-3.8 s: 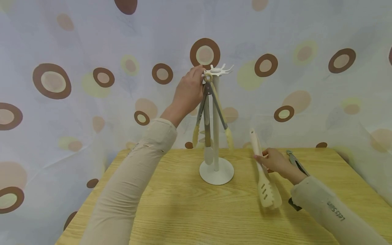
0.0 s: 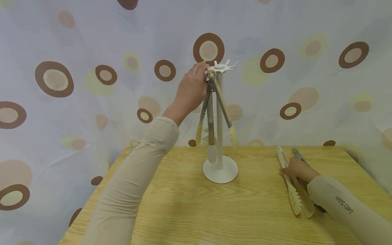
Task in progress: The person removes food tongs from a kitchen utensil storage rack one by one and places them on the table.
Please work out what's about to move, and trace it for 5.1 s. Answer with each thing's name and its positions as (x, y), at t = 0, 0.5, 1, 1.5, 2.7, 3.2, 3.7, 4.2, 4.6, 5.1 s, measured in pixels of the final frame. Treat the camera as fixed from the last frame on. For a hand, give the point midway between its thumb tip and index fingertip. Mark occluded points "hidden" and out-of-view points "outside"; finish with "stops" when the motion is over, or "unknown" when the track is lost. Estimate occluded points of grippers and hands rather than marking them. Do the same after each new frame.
right hand: (286, 169) (286, 171) (284, 173) (285, 168) (276, 153) (243, 121) (231, 108) (220, 104) (217, 104) (216, 103)

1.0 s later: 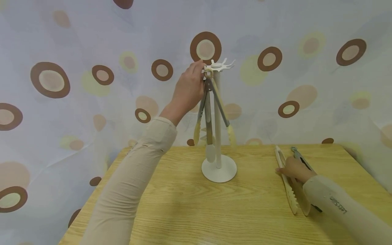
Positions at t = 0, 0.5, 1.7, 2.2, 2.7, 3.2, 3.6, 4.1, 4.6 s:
right hand: (282, 171) (284, 167) (274, 152) (240, 120) (229, 107) (217, 103) (215, 103) (214, 102) (216, 104)

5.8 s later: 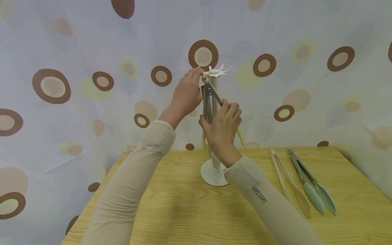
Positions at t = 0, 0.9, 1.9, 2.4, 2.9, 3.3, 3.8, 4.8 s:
steel tongs with yellow tips: (216, 113) (214, 113) (229, 115) (236, 119) (241, 123) (242, 126) (244, 130) (244, 139)
right hand: (216, 108) (214, 107) (230, 109) (237, 114) (241, 117) (243, 118) (245, 123) (244, 131)

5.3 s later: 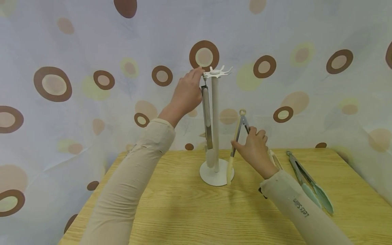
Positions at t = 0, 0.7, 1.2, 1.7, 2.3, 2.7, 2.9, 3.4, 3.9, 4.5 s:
steel tongs with yellow tips: (244, 142) (245, 148) (245, 150) (246, 153) (248, 157) (249, 161) (249, 163) (250, 168) (249, 171) (249, 172)
right hand: (244, 135) (244, 139) (245, 142) (246, 145) (247, 150) (248, 152) (247, 154) (247, 159) stops

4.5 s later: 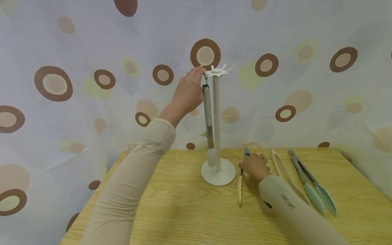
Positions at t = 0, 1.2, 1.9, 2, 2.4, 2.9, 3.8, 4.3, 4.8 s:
right hand: (249, 161) (248, 163) (247, 165) (247, 165) (247, 165) (247, 166) (248, 168) (250, 169) (250, 163)

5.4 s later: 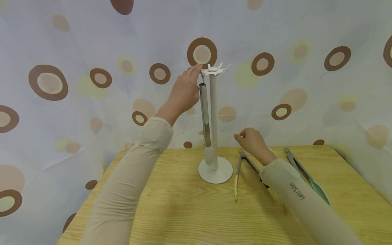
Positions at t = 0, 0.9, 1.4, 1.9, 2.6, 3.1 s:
left hand: (202, 77) (202, 76) (202, 77) (203, 76) (202, 77) (195, 89)
right hand: (240, 136) (229, 73) (222, 71) stops

